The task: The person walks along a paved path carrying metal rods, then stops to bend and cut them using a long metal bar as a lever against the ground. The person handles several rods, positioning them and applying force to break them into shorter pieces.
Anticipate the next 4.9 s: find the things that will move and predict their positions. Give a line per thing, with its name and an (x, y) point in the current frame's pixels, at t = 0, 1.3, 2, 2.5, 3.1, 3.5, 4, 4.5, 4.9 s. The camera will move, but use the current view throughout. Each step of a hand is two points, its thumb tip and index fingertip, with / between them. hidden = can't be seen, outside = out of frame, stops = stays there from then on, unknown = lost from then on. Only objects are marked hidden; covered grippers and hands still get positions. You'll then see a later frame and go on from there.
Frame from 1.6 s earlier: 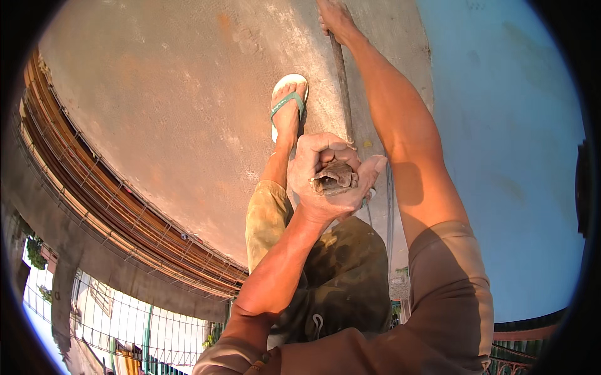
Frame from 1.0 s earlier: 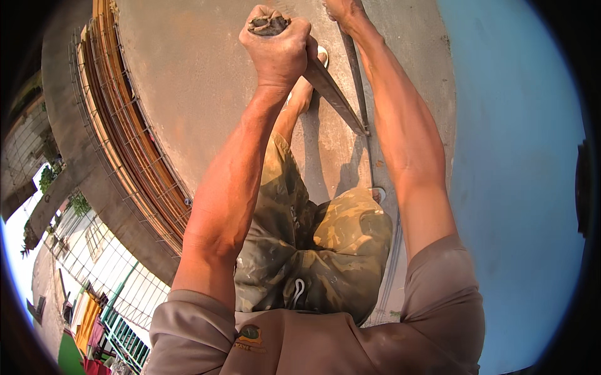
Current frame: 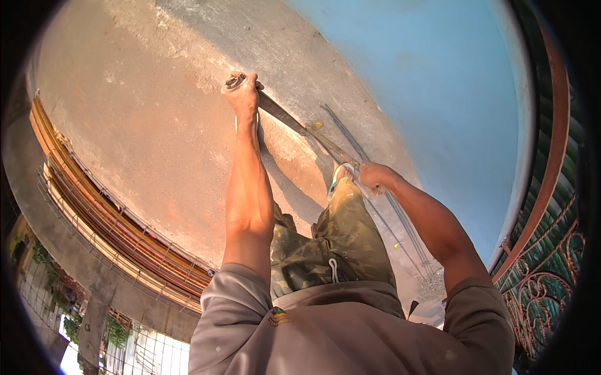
flattened rusty steel bending bar: (272, 108) (277, 111) (330, 156) (315, 126) (288, 139) (292, 144) (279, 136) (270, 98) (252, 108)
round steel pipe: (338, 152) (332, 172) (332, 175) (340, 157) (343, 112) (325, 101) (326, 108) (334, 98) (347, 85)
long thin steel rebar: (380, 217) (381, 190) (319, 165) stops
long thin steel rebar: (390, 199) (390, 199) (390, 199) (390, 199) (390, 199) (362, 182) (364, 183) (363, 177) (329, 163)
left hand: (254, 75)/(250, 80) (236, 92)/(231, 101) (342, 209)/(345, 198) (284, 122)/(275, 126) (244, 152)/(236, 153) (251, 165)/(246, 165) (225, 140)/(225, 146) (237, 74)/(239, 83) (240, 94)/(238, 103)
right hand: (369, 191)/(368, 186) (356, 212)/(357, 211) (328, 217)/(334, 216) (337, 207)/(344, 203) (347, 145)/(352, 141) (323, 140)/(330, 136) (322, 143)/(329, 139) (332, 149)/(336, 143) (362, 114)/(358, 97)

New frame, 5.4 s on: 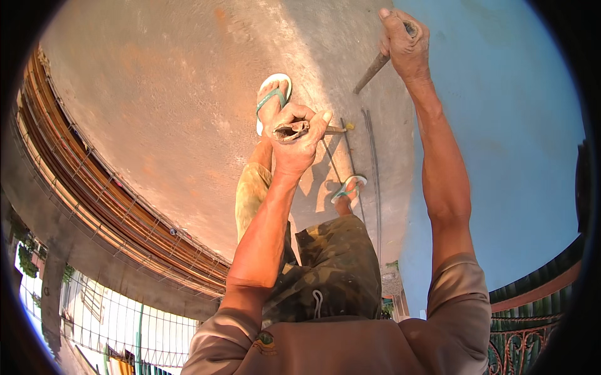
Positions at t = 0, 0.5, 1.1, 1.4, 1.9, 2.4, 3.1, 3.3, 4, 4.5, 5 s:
flattened rusty steel bending bar: (305, 129) (308, 124) (329, 107) (338, 100) (348, 134) (355, 125) (354, 131) (356, 137) (363, 140) (362, 145) (368, 139)
round steel pipe: (378, 64) (337, 61) (332, 57) (327, 46) (337, 87) (394, 163) (381, 177) (377, 170) (373, 175) (360, 182) (351, 178)
long thin steel rebar: (356, 183) (356, 183) (356, 183) (356, 183) (357, 170) (367, 180) (353, 168) (354, 170) (358, 173) (372, 218) (363, 205)
left hand: (327, 116)/(314, 127) (342, 110)/(326, 117) (364, 89)/(334, 90) (367, 90)/(345, 87) (340, 77)/(331, 87) (366, 53)/(353, 60) (357, 76)/(343, 80) (363, 87)/(348, 88) (354, 107)/(339, 115) (331, 117)/(313, 124) (345, 97)/(333, 104)
right hand: (383, 13)/(393, 40) outside/(326, 16) (309, 1)/(312, 15) (306, 1)/(308, 17) (308, 2)/(308, 19) (414, 140)/(400, 143) (402, 219)/(398, 212) (394, 211)/(396, 210) (384, 215)/(382, 214) (372, 229)/(368, 229) (366, 224)/(367, 218)

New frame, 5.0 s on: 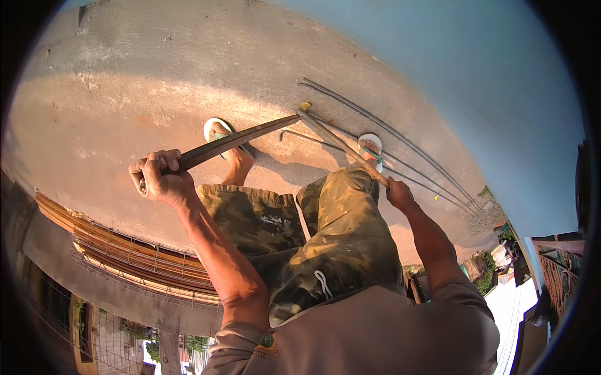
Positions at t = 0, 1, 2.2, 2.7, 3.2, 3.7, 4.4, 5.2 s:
flattened rusty steel bending bar: (230, 142) (249, 161) (234, 152) (240, 157) (231, 154) (216, 142) (203, 139) (158, 166)
round steel pipe: (346, 148) (331, 159) (320, 75) (312, 73) (313, 77) (311, 77) (311, 66) (195, 65)
long thin steel rebar: (396, 159) (342, 152) stops
long thin steel rebar: (401, 138) (401, 138) (386, 144) (385, 146) (386, 146) (383, 145) (364, 136) (316, 145)
left hand: (155, 156)/(153, 168) (185, 195)/(185, 208) (161, 229)/(160, 231) (164, 231)/(169, 234) (151, 208)/(157, 216) (122, 176)/(130, 185) (119, 158)/(126, 168) (135, 144)/(134, 149)
right hand: (392, 185)/(391, 178) (348, 221)/(354, 215) (333, 113)/(338, 112) (324, 118)/(329, 114) (322, 119)/(328, 115) (320, 118)/(327, 116) (323, 118)/(328, 117) (191, 33)/(210, 38)

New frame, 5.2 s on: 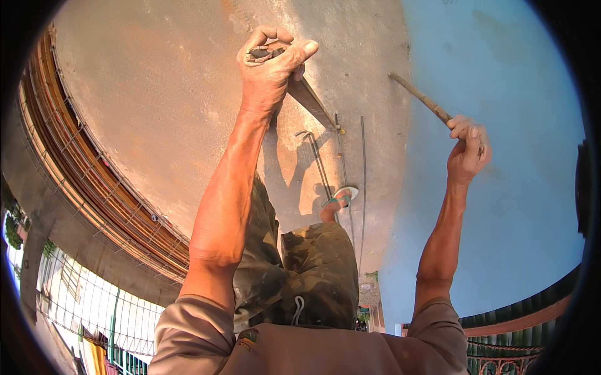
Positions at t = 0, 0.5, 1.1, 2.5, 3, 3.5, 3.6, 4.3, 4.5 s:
flattened rusty steel bending bar: (302, 92) (296, 90) (285, 63) (339, 107) (329, 124) (340, 162) (351, 157) (392, 231) (394, 216)
round steel pipe: (432, 106) (348, 57) (339, 47) (376, 200) (357, 174) (345, 180) (348, 181) (342, 188) (307, 190)
long thin steel rebar: (344, 178) (344, 178) (344, 178) (365, 206) (354, 203) (370, 203) (373, 199) (423, 261) (389, 240)
left hand: (311, 47)/(296, 44) (307, 52)/(289, 52) (317, 48)/(295, 49) (357, 7)/(350, 17) (325, 63)/(309, 68) (311, 133)/(285, 147) (318, 134)/(292, 144) (380, 257)/(381, 264) (383, 225)/(367, 230)
right hand: (471, 124)/(461, 126) outside/(362, 3) outside (394, 244)/(389, 239) (359, 228)/(363, 223) (347, 231)/(353, 230) (354, 230)/(359, 229) (327, 233)/(330, 236) (290, 231)/(296, 232)

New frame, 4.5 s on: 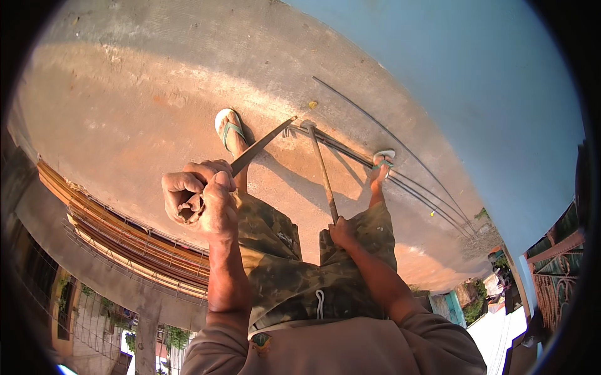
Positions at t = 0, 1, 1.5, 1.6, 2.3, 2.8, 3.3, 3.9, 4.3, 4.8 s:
flattened rusty steel bending bar: (250, 153) (247, 141) (229, 125) (226, 122) (218, 108) (184, 120) (167, 130) (149, 134) (147, 125) (201, 117)
round steel pipe: (324, 173) (321, 78) (316, 76) (317, 75) (320, 75) (303, 78) (178, 66) (203, 61) (205, 60) (227, 85)
long thin steel rebar: (398, 172) (351, 153) stops
long thin steel rebar: (404, 146) (382, 150) (376, 149) (377, 149) (376, 147) (356, 135) (356, 135) (356, 135) (356, 135) (351, 132)
left hand: (218, 173)/(201, 188) (180, 187)/(180, 194) (150, 146)/(154, 159) (146, 139)/(150, 151) (132, 109)/(135, 118) (146, 113)/(145, 125) (151, 112)/(150, 122) (149, 116)/(148, 128) (146, 107)/(141, 121) (146, 96)/(153, 99)
right hand: (330, 221)/(339, 219) (345, 124)/(352, 116) (336, 125)/(344, 118) (336, 125)/(344, 118) (339, 124)/(346, 117) (343, 142)/(334, 118) (155, 48)/(176, 45) (163, 51)/(176, 51) (162, 53)/(175, 51) (163, 48)/(183, 58)

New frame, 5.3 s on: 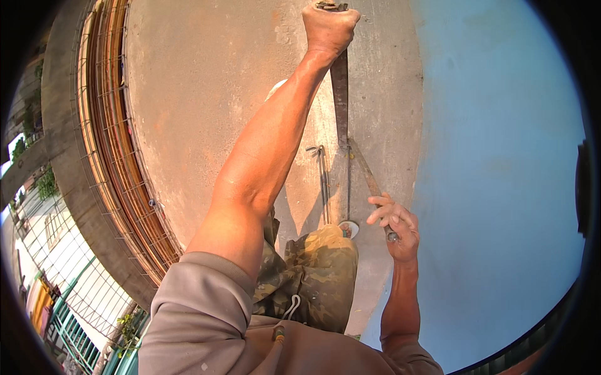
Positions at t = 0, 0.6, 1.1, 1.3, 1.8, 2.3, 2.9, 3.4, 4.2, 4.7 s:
flattened rusty steel bending bar: (340, 80) (316, 77) (349, 109) (350, 110) (325, 237) (167, 143) (333, 209) (375, 360) (373, 310) (368, 312)
round steel pipe: (371, 183) (357, 182) (342, 199) (346, 194) (329, 234) (273, 327) (194, 281) (271, 310) (260, 330) (255, 338)
long thin steel rebar: (348, 197) (349, 210) (346, 246) (347, 248) stops
left hand: (350, 15)/(341, 19) (328, 58)/(311, 61) (322, 53)/(305, 60) (335, 53)/(322, 58) (279, 287)/(288, 283) (220, 129)/(209, 117) (375, 215)/(382, 213) (388, 360)/(392, 364) (397, 314)/(395, 306) (389, 317)/(387, 308)
right hand: (397, 219)/(384, 215) (354, 242)/(362, 239) (332, 256)/(340, 250) (339, 251)/(348, 241) (286, 269)/(283, 271) (245, 323)/(243, 323) (175, 273)/(173, 270) (246, 305)/(239, 303) (186, 294)/(186, 290) (236, 341)/(233, 338)

